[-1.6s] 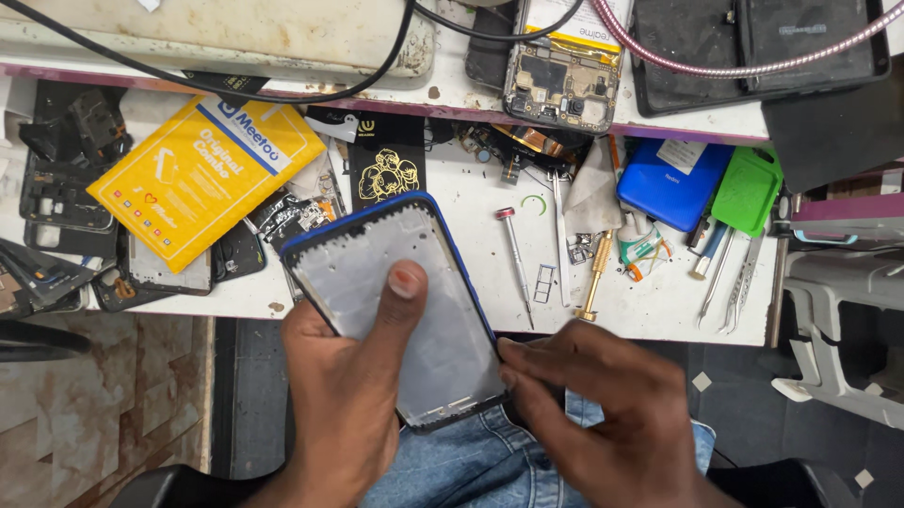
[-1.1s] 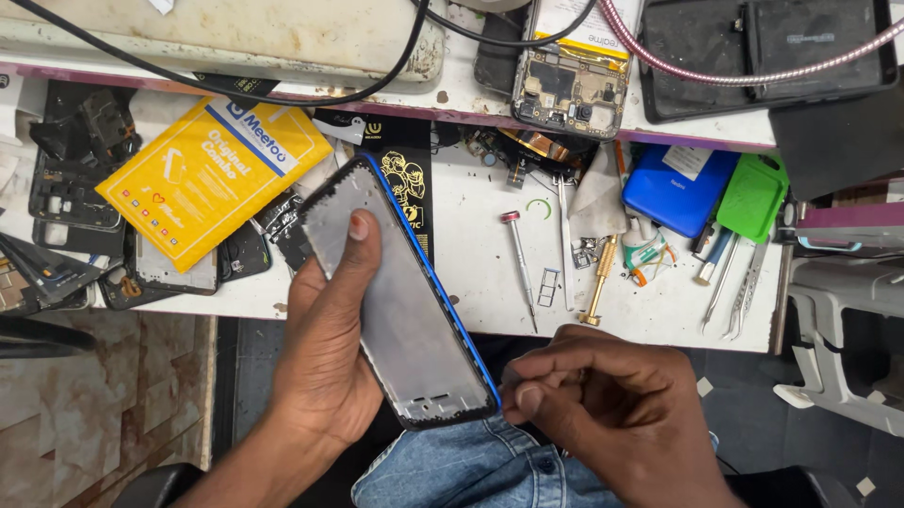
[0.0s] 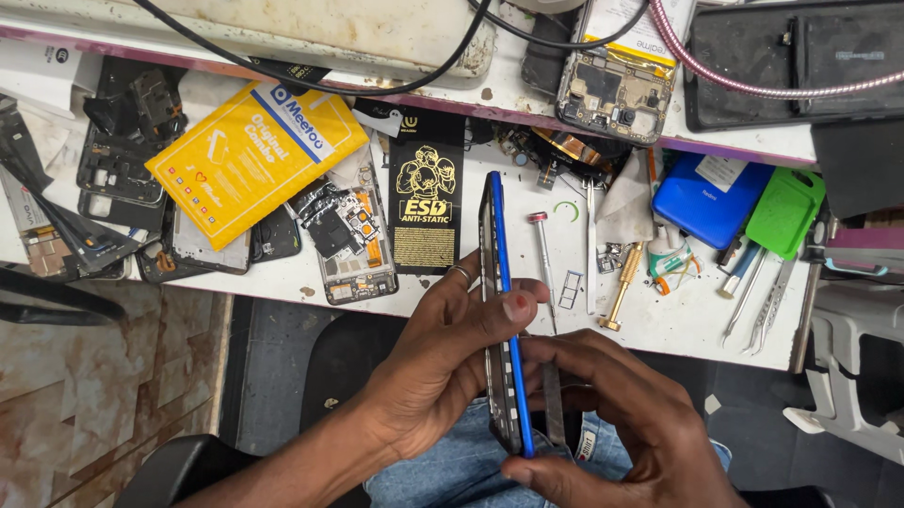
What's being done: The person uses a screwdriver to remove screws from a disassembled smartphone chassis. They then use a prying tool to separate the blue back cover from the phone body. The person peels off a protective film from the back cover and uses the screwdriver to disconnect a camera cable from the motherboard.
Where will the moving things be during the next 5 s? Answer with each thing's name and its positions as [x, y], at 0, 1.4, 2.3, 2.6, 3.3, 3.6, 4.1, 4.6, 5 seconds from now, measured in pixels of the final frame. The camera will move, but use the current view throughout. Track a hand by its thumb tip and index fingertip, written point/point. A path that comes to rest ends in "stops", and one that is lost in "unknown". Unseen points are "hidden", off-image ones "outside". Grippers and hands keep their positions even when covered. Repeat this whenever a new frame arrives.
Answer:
black smartphone chassis: [494, 317] [506, 314] [510, 325] [508, 324] [488, 332] [478, 346] [570, 360] [562, 370] [573, 366]
blue phone back cover: [511, 317] [521, 304] [526, 314] [524, 306] [511, 306] [520, 329] [597, 350] [596, 357] [621, 375]
flat metal prying tool: [552, 402] [579, 392] hidden hidden hidden hidden [626, 352] hidden hidden
left hand: [515, 301]/[523, 270] [530, 348]/[547, 277] [530, 380]/[549, 265] [531, 379]/[541, 259] [520, 362]/[513, 282] [514, 409]/[544, 284] [568, 475]/[592, 284] [565, 495]/[593, 299] [558, 486]/[578, 310]
right hand: [518, 476]/[526, 352] [557, 459]/[562, 341] [555, 476]/[570, 342] [564, 442]/[571, 355] [566, 426]/[559, 348] [575, 455]/[585, 332] [553, 441]/[583, 305] [555, 449]/[583, 316] [620, 458]/[628, 339]

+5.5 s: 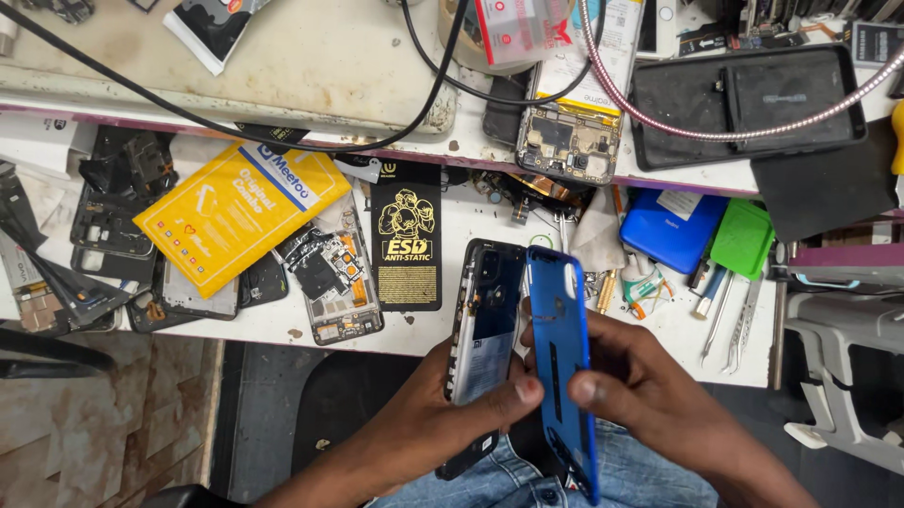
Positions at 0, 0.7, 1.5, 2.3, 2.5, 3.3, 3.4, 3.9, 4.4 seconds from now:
black smartphone chassis: [483, 353] [504, 272] [494, 257] [514, 346] [492, 319] [526, 345] [527, 343] [527, 365] [512, 368]
blue phone back cover: [562, 370] [503, 379] [519, 390] [430, 376] [409, 358] [434, 374] [443, 377] [432, 390] [409, 385]
flat metal prying tool: hidden [563, 372] [623, 381] [656, 299] [648, 307] [616, 334] stops
left hand: [534, 389]/[523, 389] [484, 362]/[534, 353] [443, 317]/[525, 336] [422, 305]/[532, 306] [385, 282]/[517, 286] [408, 321]/[506, 330] [407, 310]/[540, 330] [447, 324]/[548, 337] [448, 297]/[540, 298]
right hand: [574, 383]/[533, 348] [524, 413]/[542, 315] [559, 379]/[566, 355] [691, 296]/[697, 253] [645, 316]/[640, 305] [496, 485]/[469, 452] [469, 499]/[448, 486] outside/[428, 494] [491, 478]/[489, 458]

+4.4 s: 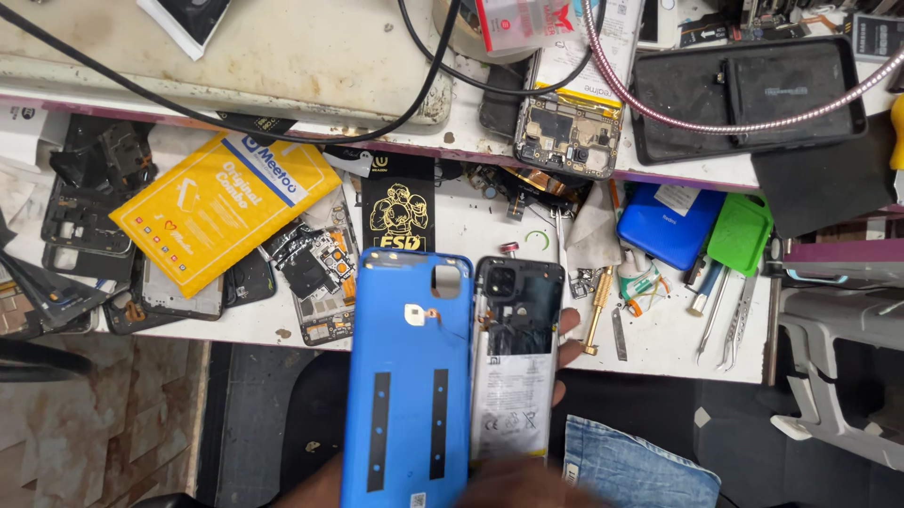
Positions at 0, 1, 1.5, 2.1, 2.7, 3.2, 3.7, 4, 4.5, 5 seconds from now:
black smartphone chassis: [514, 367] [491, 371] [520, 394] [528, 395] [527, 392] [524, 388] [539, 385] stops
blue phone back cover: [410, 384] [378, 377] [421, 397] [436, 395] [437, 392] [438, 385] stops
silver screwdriver with pink cap: [508, 251] [603, 283] [637, 360] [631, 359] [637, 361] [618, 341] [585, 300] [577, 311] [587, 308] [614, 307]
left hand: [450, 295]/[542, 296] [423, 313]/[523, 319] [438, 329]/[540, 341] [435, 334]/[543, 351] [434, 333]/[539, 346] [437, 328]/[542, 337] [429, 311]/[548, 337] [417, 314]/[553, 336] stops
right hand: [494, 478]/[492, 457] [595, 286]/[634, 194] [644, 348]/[744, 351] [625, 353]/[723, 349] [623, 350]/[726, 343] [601, 324]/[665, 330] [584, 312]/[620, 270] [583, 314]/[613, 276] [585, 323]/[633, 274] [610, 296]/[682, 254]

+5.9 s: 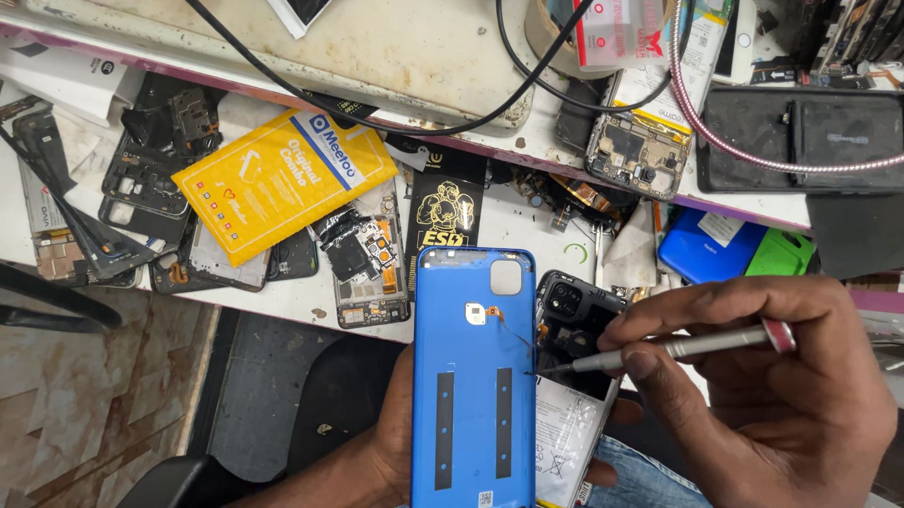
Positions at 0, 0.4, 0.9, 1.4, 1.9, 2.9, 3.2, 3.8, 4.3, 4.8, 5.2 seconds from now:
black smartphone chassis: [575, 388] [573, 389] [576, 393] [573, 392] [572, 389] [561, 372] [559, 371] [576, 376] [580, 382] [580, 385] [571, 391]
silver screwdriver with pink cap: [671, 349] [687, 345] [698, 325] [683, 342] [674, 352] [629, 415] [592, 381] [706, 361] [662, 373] [664, 376] [661, 363]
left hand: [462, 299]/[592, 343] [463, 297]/[593, 340] [467, 296]/[600, 335] [463, 293]/[599, 336] [462, 302]/[590, 336] [441, 303]/[576, 350] [435, 304]/[573, 345] [444, 316]/[524, 349] [440, 333]/[504, 362] [448, 335]/[506, 369] [449, 312]/[580, 349]
right hand: [656, 341]/[723, 304] [671, 339]/[740, 292] [682, 320]/[756, 278] [663, 330]/[741, 292] [658, 344]/[739, 303] [623, 401]/[633, 389] [628, 414]/[617, 397] [690, 356]/[761, 367] [647, 355]/[710, 368] [640, 361]/[694, 368] [634, 372]/[665, 349]

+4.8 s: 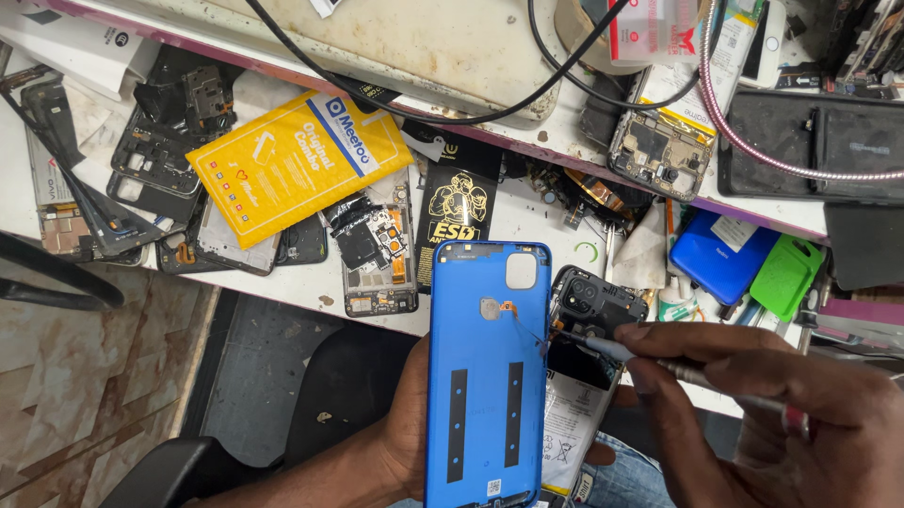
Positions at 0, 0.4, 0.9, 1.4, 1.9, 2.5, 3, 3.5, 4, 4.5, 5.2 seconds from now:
silver screwdriver with pink cap: [678, 373] [671, 360] [674, 334] [668, 343] [666, 335] [722, 358] [694, 392] [727, 401] [719, 401] [795, 341] [621, 394]
left hand: [453, 327]/[510, 363] [459, 303]/[590, 344] [473, 298]/[597, 349] [472, 299]/[594, 328] [457, 300]/[589, 339] [461, 295]/[597, 335] [457, 294]/[590, 336] [467, 294]/[588, 331] [456, 314]/[525, 364] [463, 294]/[598, 329] [460, 322]/[525, 361]
right hand: [654, 357]/[710, 365] [643, 369]/[675, 346] [633, 355]/[699, 286] [643, 358]/[672, 303] [639, 353]/[690, 303] [672, 348]/[784, 308] [634, 370]/[704, 356] [699, 371]/[753, 366] [658, 360]/[702, 358] [693, 331]/[710, 300] [577, 387]/[575, 369]

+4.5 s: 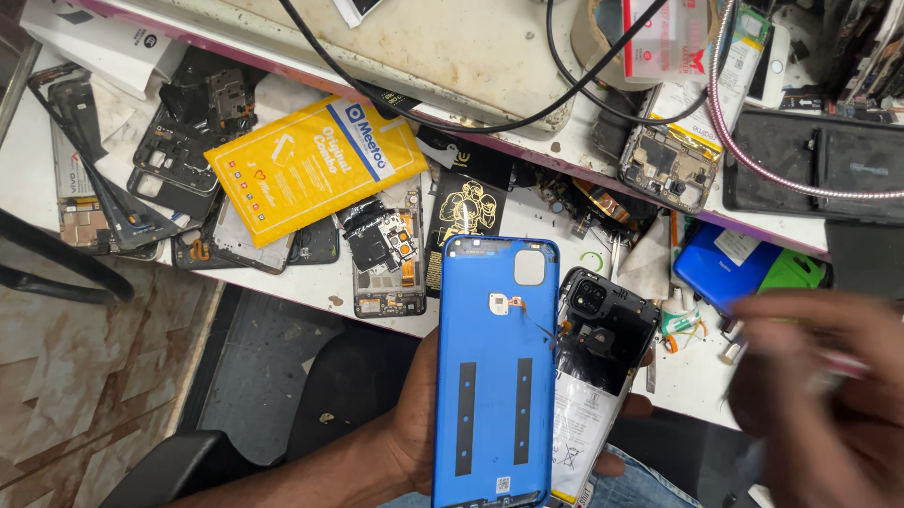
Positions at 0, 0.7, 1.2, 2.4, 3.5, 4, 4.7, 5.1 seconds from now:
black smartphone chassis: [593, 384] [592, 374] [603, 397] [598, 385] [607, 412] [594, 418] [589, 408] [586, 403]
silver screwdriver with pink cap: [805, 353] [631, 400] [732, 316] [743, 329] [632, 283] [649, 321] [625, 362] hidden
small metal connector bracket: hidden hidden hidden hidden hidden [539, 354] [521, 365] [539, 366]
left hand: [479, 295]/[610, 335] [471, 324]/[534, 365] [492, 295]/[621, 356] [490, 293]/[623, 344] [503, 300]/[598, 346] [496, 297]/[614, 345] [498, 305]/[612, 353] [485, 299]/[585, 362]
right hand: [704, 340]/[722, 310] [588, 391]/[585, 373] [796, 273]/[786, 263] [770, 280]/[784, 282] [583, 353]/[566, 344] [580, 368]/[549, 354] [616, 391]/[592, 345] [612, 404]/[588, 335]

